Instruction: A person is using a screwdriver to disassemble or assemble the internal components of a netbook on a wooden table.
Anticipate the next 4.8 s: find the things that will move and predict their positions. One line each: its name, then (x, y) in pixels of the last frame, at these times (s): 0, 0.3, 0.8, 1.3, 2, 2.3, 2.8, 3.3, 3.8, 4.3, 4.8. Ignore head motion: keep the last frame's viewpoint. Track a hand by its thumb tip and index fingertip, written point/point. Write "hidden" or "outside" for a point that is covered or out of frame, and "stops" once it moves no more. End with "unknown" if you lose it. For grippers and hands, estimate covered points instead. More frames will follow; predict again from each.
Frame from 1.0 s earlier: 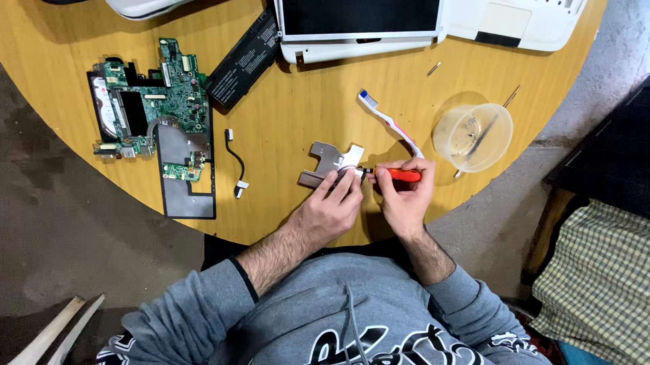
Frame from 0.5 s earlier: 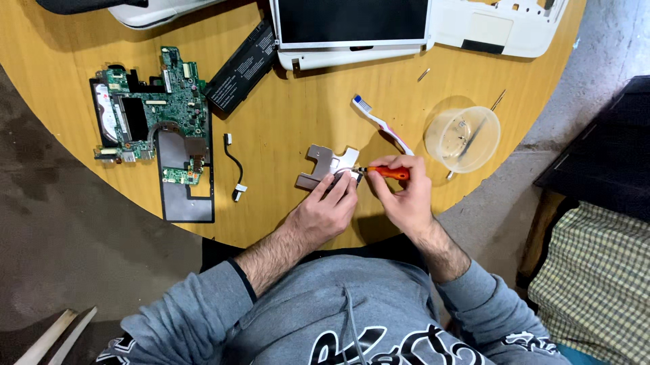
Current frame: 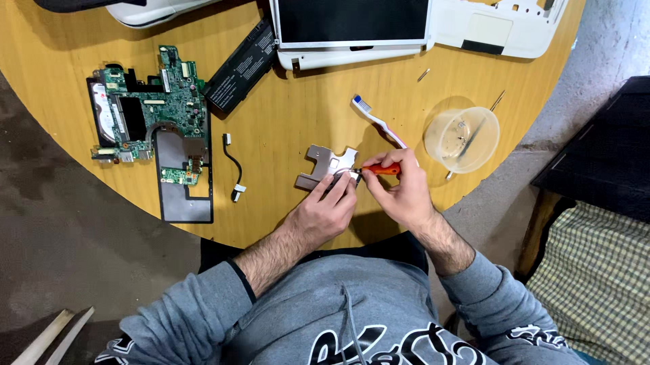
red-handled screwdriver: (381, 169) (378, 168) (369, 166) hidden hidden hidden hidden hidden hidden hidden (366, 175)
right hand: (364, 170)/(384, 165) (365, 171)/(381, 164) (359, 173)/(365, 159) (356, 170)/(363, 165) (368, 162)/(365, 167) (370, 163)/(364, 166) (367, 166)/(362, 171) (365, 167)/(361, 169) (375, 167)/(368, 172) (373, 171)/(370, 180) (370, 177)/(380, 179)

